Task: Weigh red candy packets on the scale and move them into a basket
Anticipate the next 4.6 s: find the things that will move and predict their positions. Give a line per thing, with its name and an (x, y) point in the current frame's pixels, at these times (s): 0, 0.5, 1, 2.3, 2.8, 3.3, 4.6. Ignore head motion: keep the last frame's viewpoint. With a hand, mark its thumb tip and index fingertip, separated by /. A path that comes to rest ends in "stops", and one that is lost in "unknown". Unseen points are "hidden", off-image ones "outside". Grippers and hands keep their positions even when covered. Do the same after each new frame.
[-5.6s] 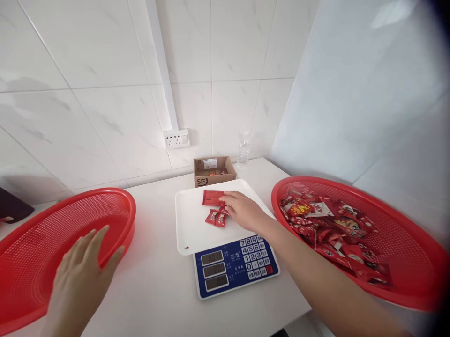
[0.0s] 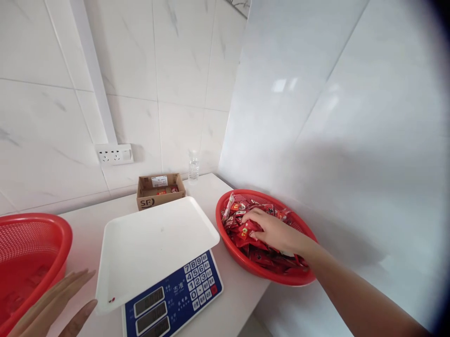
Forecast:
pinkish-red puffy candy packet: (247, 230) (170, 230) (162, 234) (153, 222) stops
tiny red candy with yellow lettering: hidden (174, 242) (176, 226) (170, 224) stops
red candy packet with white label: hidden hidden hidden hidden hidden (211, 213) (116, 272)
dark red packet with large white characters: hidden hidden hidden hidden (256, 214) (233, 222) (146, 271)
right hand: (253, 230)/(242, 224) (166, 242)/(163, 225) (180, 226)/(171, 218) (237, 219)/(228, 205) (255, 203)/(250, 204) (230, 207)/(222, 208) (152, 244)/(151, 242)

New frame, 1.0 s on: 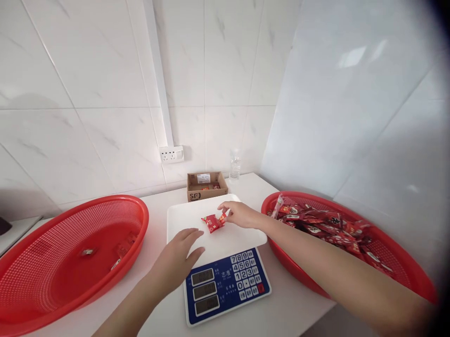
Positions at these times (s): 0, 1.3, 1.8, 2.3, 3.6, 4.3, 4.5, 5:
pinkish-red puffy candy packet: (212, 223) (203, 212) stops
red candy packet with gold lettering: hidden hidden hidden hidden (202, 229) (212, 230) (208, 228) (209, 229)
gold-edged red candy packet: hidden hidden hidden hidden (196, 238) (160, 247) (164, 250) (172, 252)
red candy packet with white label: hidden hidden hidden (262, 209) (184, 243) (147, 254) (152, 257) (158, 261)
dark red packet with large white characters: hidden hidden (315, 219) (288, 222) (205, 248) (174, 255) (179, 261) (185, 266)
right hand: (227, 219)/(218, 210) (290, 221)/(278, 205) (314, 206)/(306, 207) (285, 205)/(274, 206) (209, 227)/(207, 226) (212, 241)/(208, 239) (208, 240)/(204, 235) (209, 240)/(201, 238)

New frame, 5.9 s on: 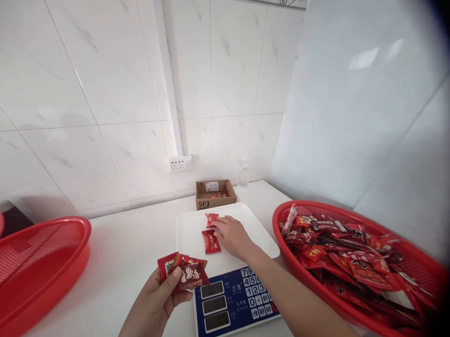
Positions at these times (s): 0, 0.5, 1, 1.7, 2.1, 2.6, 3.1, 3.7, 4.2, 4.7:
gold-edged red candy packet: (182, 260) (184, 261) (185, 263) (199, 262) (207, 266) (228, 243) (223, 240) (229, 239) stops
red candy packet with white label: (167, 267) (170, 268) (170, 269) (186, 269) (192, 272) (176, 269) (178, 267) outside (230, 313) (219, 288)
dark red packet with large white characters: (193, 275) (196, 276) (196, 278) (208, 280) (214, 286) (198, 275) (200, 271) outside (249, 316) (244, 293)
left hand: (184, 265)/(188, 261) (187, 265)/(190, 261) (185, 267)/(191, 263) (200, 266)/(207, 264) (205, 270)/(212, 264) (183, 266)/(188, 254) (186, 265)/(191, 257) outside (243, 313)/(238, 302) (223, 288)/(227, 285)
right hand: (217, 233)/(211, 226) (228, 232)/(222, 230) (223, 232)/(217, 226) (218, 277)/(210, 270) (217, 272)/(215, 272) (238, 232)/(229, 237) (223, 247)/(216, 240) outside/(217, 335) (242, 324)/(234, 320) (238, 293)/(232, 293)

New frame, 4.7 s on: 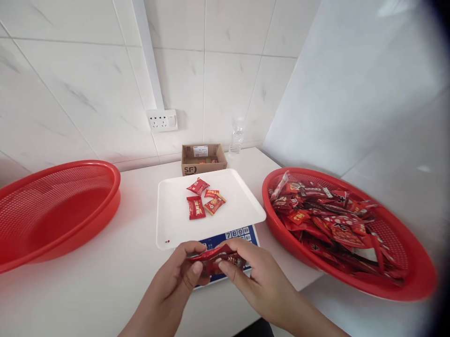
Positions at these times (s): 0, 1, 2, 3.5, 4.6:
pinkish-red puffy candy packet: (198, 186) (198, 186) (198, 186) (178, 212) (125, 209)
red candy packet with white label: (200, 256) (210, 193) (205, 196) (174, 241) hidden
dark red packet with large white characters: (227, 259) (255, 257) (313, 236) stops
left hand: (204, 259)/(209, 253) (199, 194)/(201, 193) (97, 256)/(99, 245) (181, 240)/(163, 203) (195, 211)/(193, 200)
right hand: (220, 262)/(214, 261) (256, 255)/(245, 246) (230, 215)/(226, 196) (173, 211)/(171, 209) (211, 212)/(207, 209)

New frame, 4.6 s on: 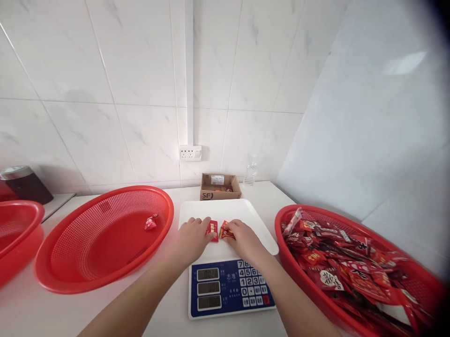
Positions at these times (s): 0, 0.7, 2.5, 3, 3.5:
red candy packet with gold lettering: (212, 230) (206, 222) hidden hidden (132, 229)
gold-edged red candy packet: (226, 231) (234, 220) hidden hidden (131, 252)
red candy packet with white dots: hidden hidden hidden (369, 235) (279, 217)
left hand: (213, 232)/(211, 223) (210, 223)/(208, 207) unknown
right hand: (226, 236)/(222, 233) (231, 224)/(229, 221) (346, 269)/(331, 238) (363, 235)/(349, 229) (278, 215)/(272, 209)

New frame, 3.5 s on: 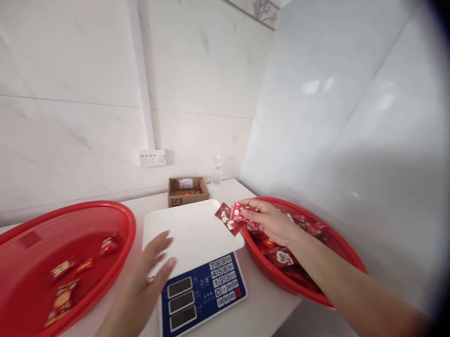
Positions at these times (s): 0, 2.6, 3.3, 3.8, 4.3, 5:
small maroon candy packet: (226, 218) (179, 223) stops
red candy packet with white dots: (239, 213) (195, 221) stops
bright red candy packet: hidden (249, 226) (165, 253) (183, 240) (186, 248) (185, 241)
dark red packet with white patterned edge: hidden (253, 209) (214, 256) (222, 252) (206, 239) (207, 237)
left hand: (169, 256)/(165, 235) (185, 285)/(191, 268) (164, 259)/(171, 243) (187, 243)/(184, 230) (183, 260)/(194, 252) (182, 246)/(186, 242)
right hand: (238, 212)/(233, 206) (254, 203)/(247, 202) (213, 255)/(206, 242) (223, 252)/(215, 238) (205, 244)/(201, 241) (204, 239)/(201, 239)

